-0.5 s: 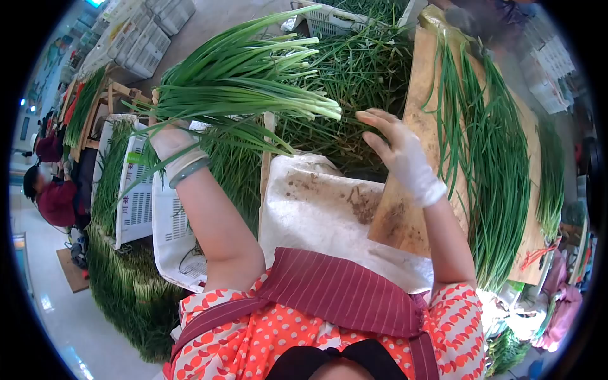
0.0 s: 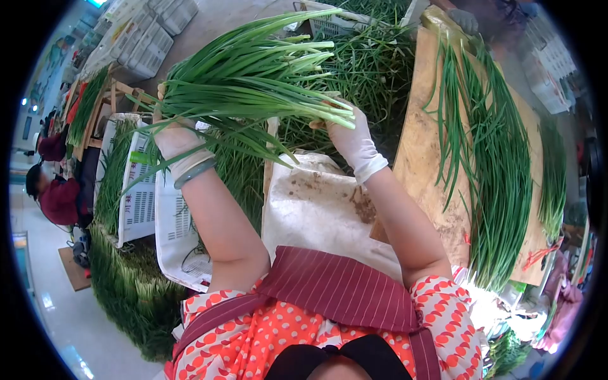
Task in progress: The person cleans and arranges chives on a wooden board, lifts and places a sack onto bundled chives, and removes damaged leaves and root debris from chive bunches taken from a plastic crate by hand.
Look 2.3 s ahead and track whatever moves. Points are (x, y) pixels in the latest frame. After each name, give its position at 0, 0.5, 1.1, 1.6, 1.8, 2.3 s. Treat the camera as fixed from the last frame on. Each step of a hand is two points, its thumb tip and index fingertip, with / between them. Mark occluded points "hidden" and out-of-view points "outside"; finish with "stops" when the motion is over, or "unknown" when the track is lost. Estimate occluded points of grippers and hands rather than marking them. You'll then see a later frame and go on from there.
bunch of green chives: (242, 84) (240, 85) (247, 80) (229, 95) (234, 98) (224, 110)
left hand: (157, 105)/(161, 91) (159, 97)/(164, 83) (161, 102)/(167, 86) (141, 117)/(153, 106) (144, 121)/(157, 103) (140, 131)/(152, 114)
right hand: (321, 114)/(316, 103) (388, 96)/(381, 99) (321, 96)/(318, 91) (423, 84)/(413, 78) (318, 110)/(308, 106) (452, 84)/(448, 79)

